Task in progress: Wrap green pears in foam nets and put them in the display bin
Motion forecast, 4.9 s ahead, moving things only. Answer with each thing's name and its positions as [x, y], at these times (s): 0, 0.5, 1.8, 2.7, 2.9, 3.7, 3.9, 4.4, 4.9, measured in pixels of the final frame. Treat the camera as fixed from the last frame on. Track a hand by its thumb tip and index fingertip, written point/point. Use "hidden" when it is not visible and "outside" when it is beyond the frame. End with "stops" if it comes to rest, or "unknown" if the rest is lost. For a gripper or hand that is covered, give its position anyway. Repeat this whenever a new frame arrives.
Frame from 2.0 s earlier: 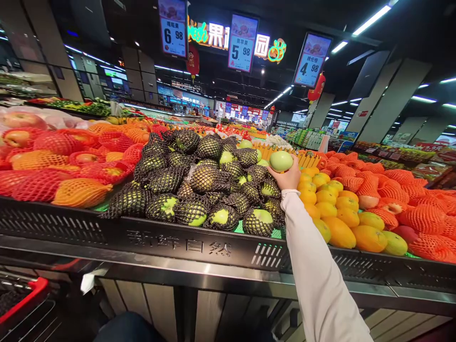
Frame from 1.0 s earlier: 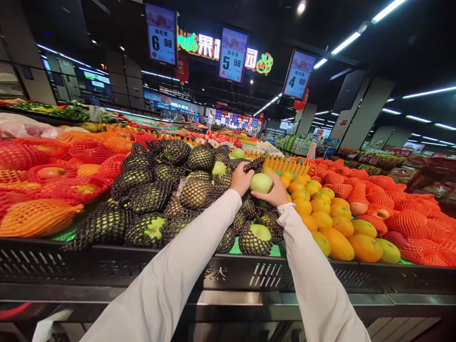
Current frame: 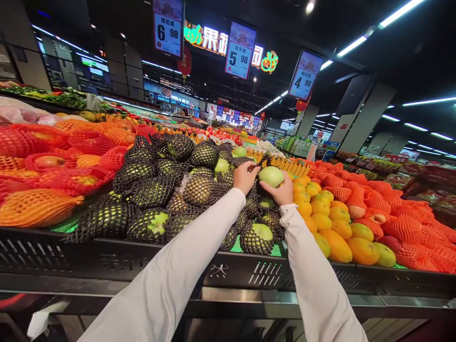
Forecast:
green pear: [271, 177] [281, 174] [272, 180] [270, 179] [272, 181] [257, 165] [265, 170] [271, 176] [266, 169]
black foam net: [255, 168] [268, 174] [267, 175] [270, 174] [271, 174] [255, 158] [263, 161] [268, 169] [266, 162]
left hand: [259, 168]/[259, 168] [266, 184]/[264, 185] [274, 192]/[265, 173] [273, 192]/[267, 172] [275, 195]/[270, 172] [267, 169]/[247, 161] [274, 177]/[257, 166] [276, 185]/[264, 164] [274, 176]/[258, 162]
right hand: [260, 183]/[273, 173] [268, 176]/[283, 171] [280, 170]/[279, 170] [280, 176]/[281, 173] [283, 174]/[281, 170] [269, 177]/[274, 168] [266, 184]/[270, 170] [277, 175]/[278, 181] [276, 177]/[283, 172]

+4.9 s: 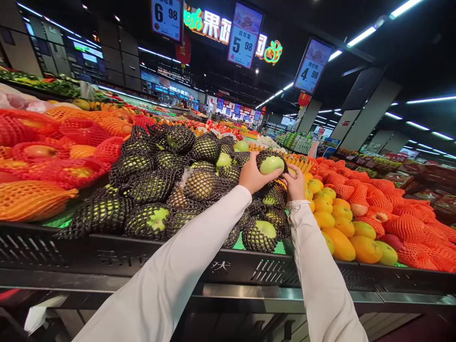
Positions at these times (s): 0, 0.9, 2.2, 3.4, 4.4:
green pear: [271, 164] [259, 158] [284, 167] [213, 118] hidden
black foam net: [271, 157] [271, 163] [284, 176] [211, 125] hidden
left hand: [280, 172]/[263, 157] [259, 152]/[257, 157] [279, 166]/[272, 166] [216, 131]/[209, 104] [194, 109]/[196, 101]
right hand: [281, 173]/[288, 168] [276, 177]/[278, 170] [271, 178]/[291, 156] [274, 171]/[292, 159] [271, 174]/[276, 171]

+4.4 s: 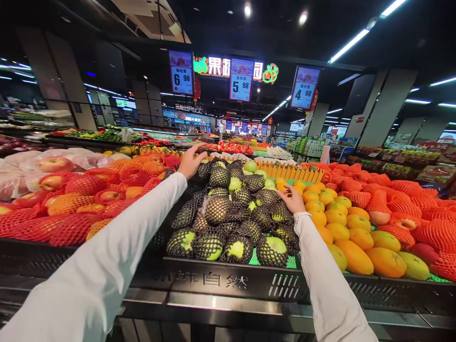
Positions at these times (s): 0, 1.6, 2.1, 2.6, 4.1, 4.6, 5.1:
green pear: [235, 184] [235, 184] [235, 184] [235, 184] hidden hidden [243, 177]
black foam net: hidden hidden hidden [117, 221] [287, 185] [283, 185] [282, 186]
right hand: [276, 191]/[282, 187] [285, 187]/[275, 195] [301, 184]/[294, 185] [270, 169]/[266, 168] [299, 176]/[293, 181] [286, 177]/[288, 180] [294, 180]/[292, 183]

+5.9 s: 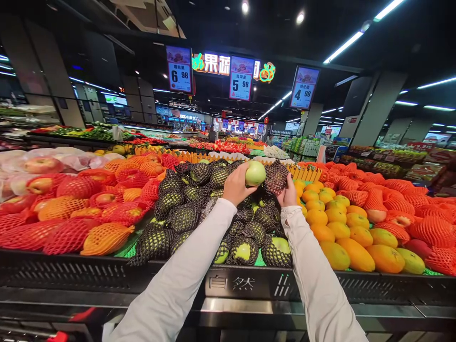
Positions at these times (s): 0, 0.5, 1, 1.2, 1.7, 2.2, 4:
green pear: [255, 174] [263, 184] [265, 200] [265, 200] [262, 200] [261, 182] [264, 181]
black foam net: [276, 178] [281, 172] [274, 173] [272, 173] [270, 176] [267, 171] [270, 179]
left hand: [256, 184]/[250, 166] [259, 196]/[263, 176] [256, 206]/[267, 191] [258, 207]/[267, 190] [256, 210]/[265, 189] [262, 191]/[256, 174] [257, 191]/[260, 176]
right hand: [287, 174]/[277, 173] [282, 179]/[278, 181] [270, 185]/[266, 184] [267, 186]/[261, 183] [263, 182]/[267, 184] [274, 180]/[271, 188] [265, 186]/[266, 182]

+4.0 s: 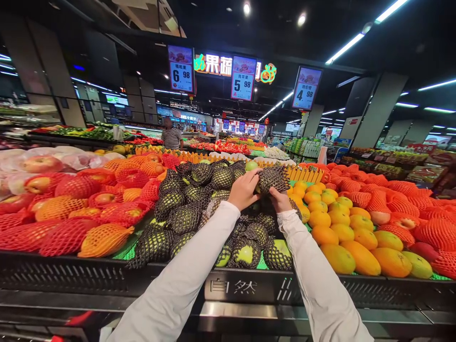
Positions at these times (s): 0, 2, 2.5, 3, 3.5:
green pear: [266, 181] [275, 181] [259, 175] [237, 166] [241, 170]
black foam net: [273, 180] [281, 178] [263, 174] [241, 163] [246, 167]
left hand: [259, 192]/[262, 177] [257, 177]/[253, 174] [264, 188]/[254, 162] [242, 176]/[227, 158] [248, 179]/[238, 160]
right hand: [267, 186]/[268, 182] [283, 177]/[280, 176] [270, 185]/[266, 179] [289, 179]/[291, 177] [269, 189]/[269, 193]

